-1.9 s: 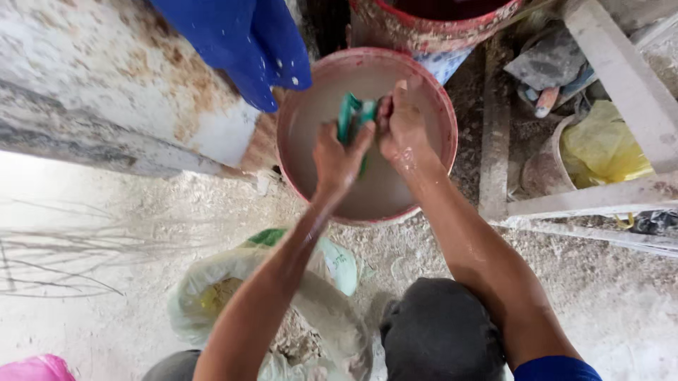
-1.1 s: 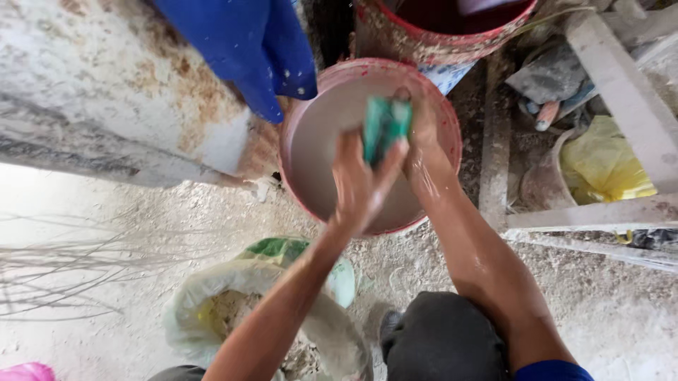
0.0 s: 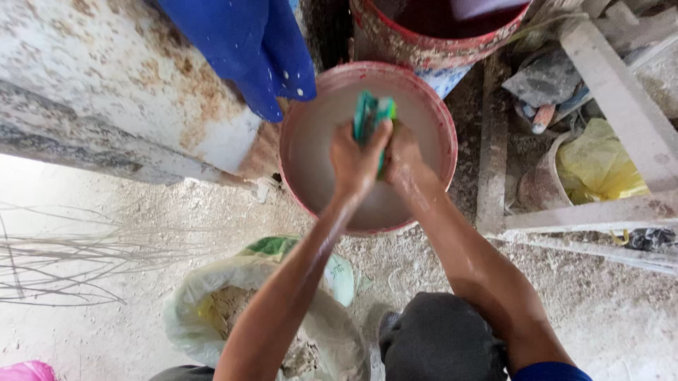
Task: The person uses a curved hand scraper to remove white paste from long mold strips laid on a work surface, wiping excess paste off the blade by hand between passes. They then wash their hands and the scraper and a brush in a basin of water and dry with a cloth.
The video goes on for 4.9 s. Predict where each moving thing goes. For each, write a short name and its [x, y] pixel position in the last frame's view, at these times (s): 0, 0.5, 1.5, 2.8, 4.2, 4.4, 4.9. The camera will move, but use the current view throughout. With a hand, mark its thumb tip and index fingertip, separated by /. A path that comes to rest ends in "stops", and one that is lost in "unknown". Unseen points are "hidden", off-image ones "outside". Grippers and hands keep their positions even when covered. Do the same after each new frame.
green scrub brush: [374, 122] [370, 137] [396, 148] [328, 109] [366, 99] [376, 82] [363, 117]
left hand: [389, 129]/[370, 134] [375, 119]/[351, 118] [402, 166]/[383, 149] [358, 123]/[339, 124] [388, 118]/[363, 108] [382, 98]/[369, 91] [349, 128]/[361, 135]
right hand: [394, 107]/[391, 127] [380, 109]/[377, 124] [357, 170]/[358, 154] [368, 150]/[363, 109] [448, 78]/[381, 59] [446, 88]/[384, 64] [353, 113]/[356, 123]

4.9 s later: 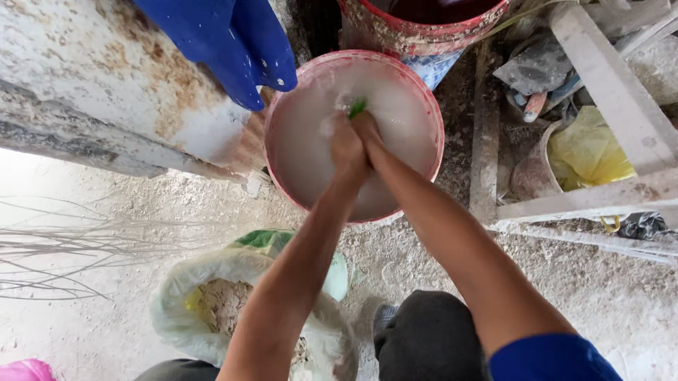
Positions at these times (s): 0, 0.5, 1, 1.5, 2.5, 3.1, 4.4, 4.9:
green scrub brush: [355, 109] [348, 93] [349, 108] [343, 111] [330, 115] hidden hidden hidden
left hand: [340, 120]/[354, 127] [365, 103]/[375, 115] [350, 87]/[354, 87] [374, 140]/[370, 121] [345, 128]/[344, 119] [355, 140]/[353, 127] [352, 153]/[348, 130] [432, 180]/[359, 154]
right hand: [344, 104]/[348, 115] [354, 102]/[345, 116] [305, 194]/[304, 167] [319, 159]/[315, 154] [272, 217]/[274, 210] [341, 103]/[345, 104] [315, 107]/[337, 114] [367, 105]/[351, 124]

